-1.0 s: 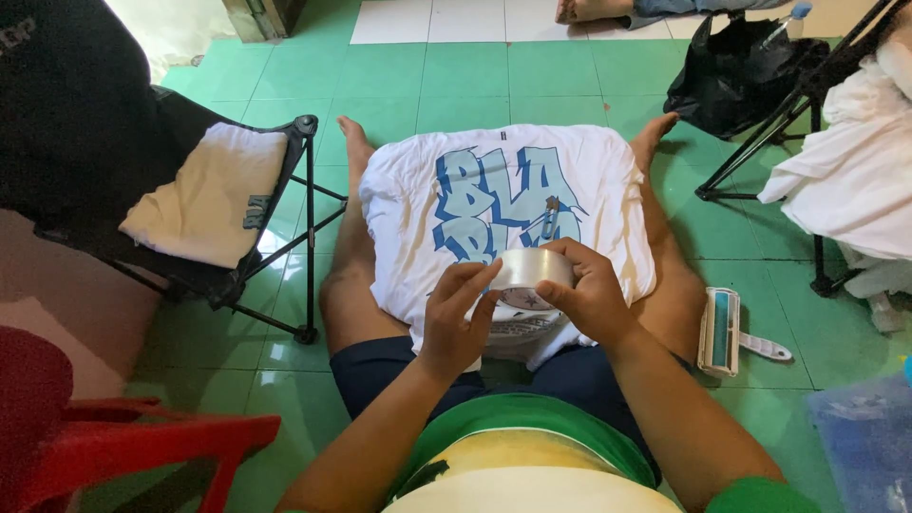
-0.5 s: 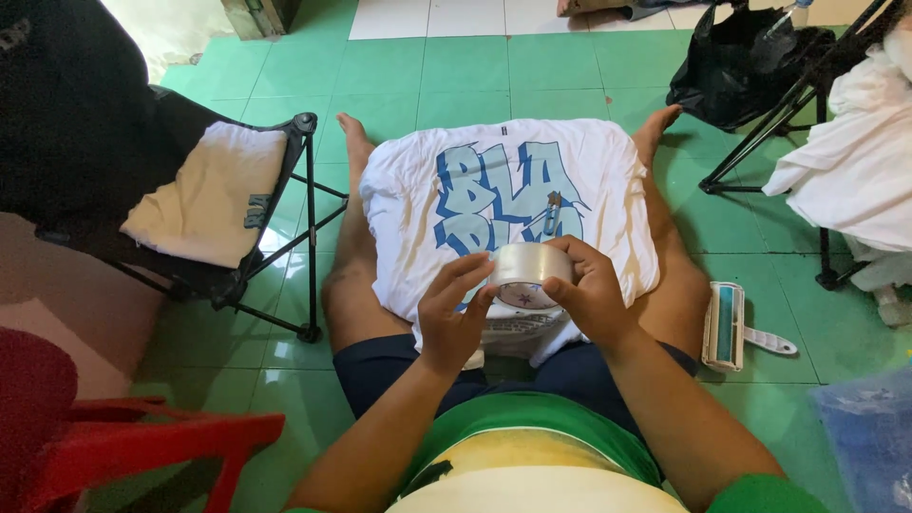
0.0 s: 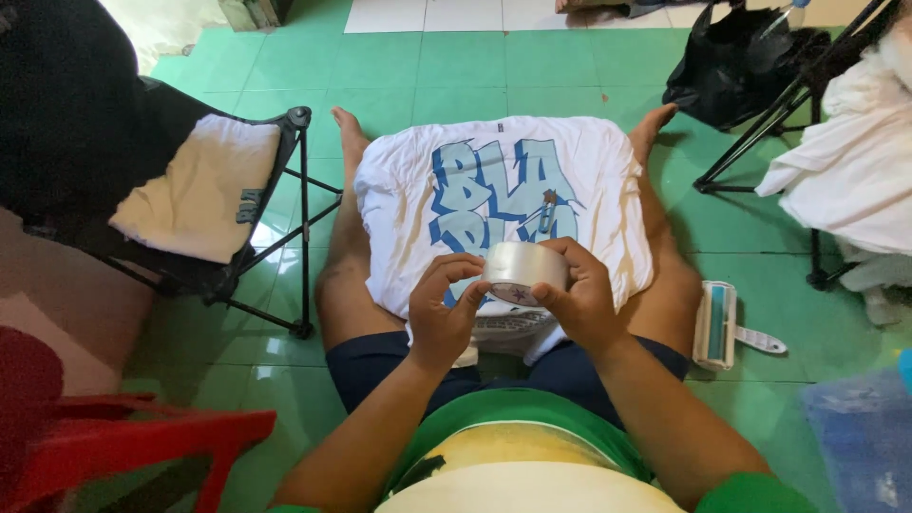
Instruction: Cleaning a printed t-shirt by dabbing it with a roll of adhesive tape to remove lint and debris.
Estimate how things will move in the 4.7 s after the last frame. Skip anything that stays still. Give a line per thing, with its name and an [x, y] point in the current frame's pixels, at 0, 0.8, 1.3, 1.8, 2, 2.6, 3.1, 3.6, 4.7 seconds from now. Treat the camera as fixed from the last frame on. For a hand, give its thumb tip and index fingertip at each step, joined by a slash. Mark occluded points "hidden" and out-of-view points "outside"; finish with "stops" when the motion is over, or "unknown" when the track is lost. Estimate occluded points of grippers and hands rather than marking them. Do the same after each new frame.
left hand: [486, 277]/[481, 270] [481, 270]/[489, 245] [490, 270]/[488, 253] [489, 272]/[480, 253] [493, 274]/[490, 257] [484, 270]/[478, 267] [487, 272]/[486, 265] [487, 277]/[484, 280] [490, 278]/[487, 277]
right hand: [534, 280]/[533, 266] [519, 289]/[533, 262] [530, 291]/[542, 265] [528, 300]/[544, 266] [530, 301]/[545, 264] [529, 306]/[542, 267] [538, 306]/[547, 268] [545, 318]/[550, 279] [547, 320]/[557, 267]

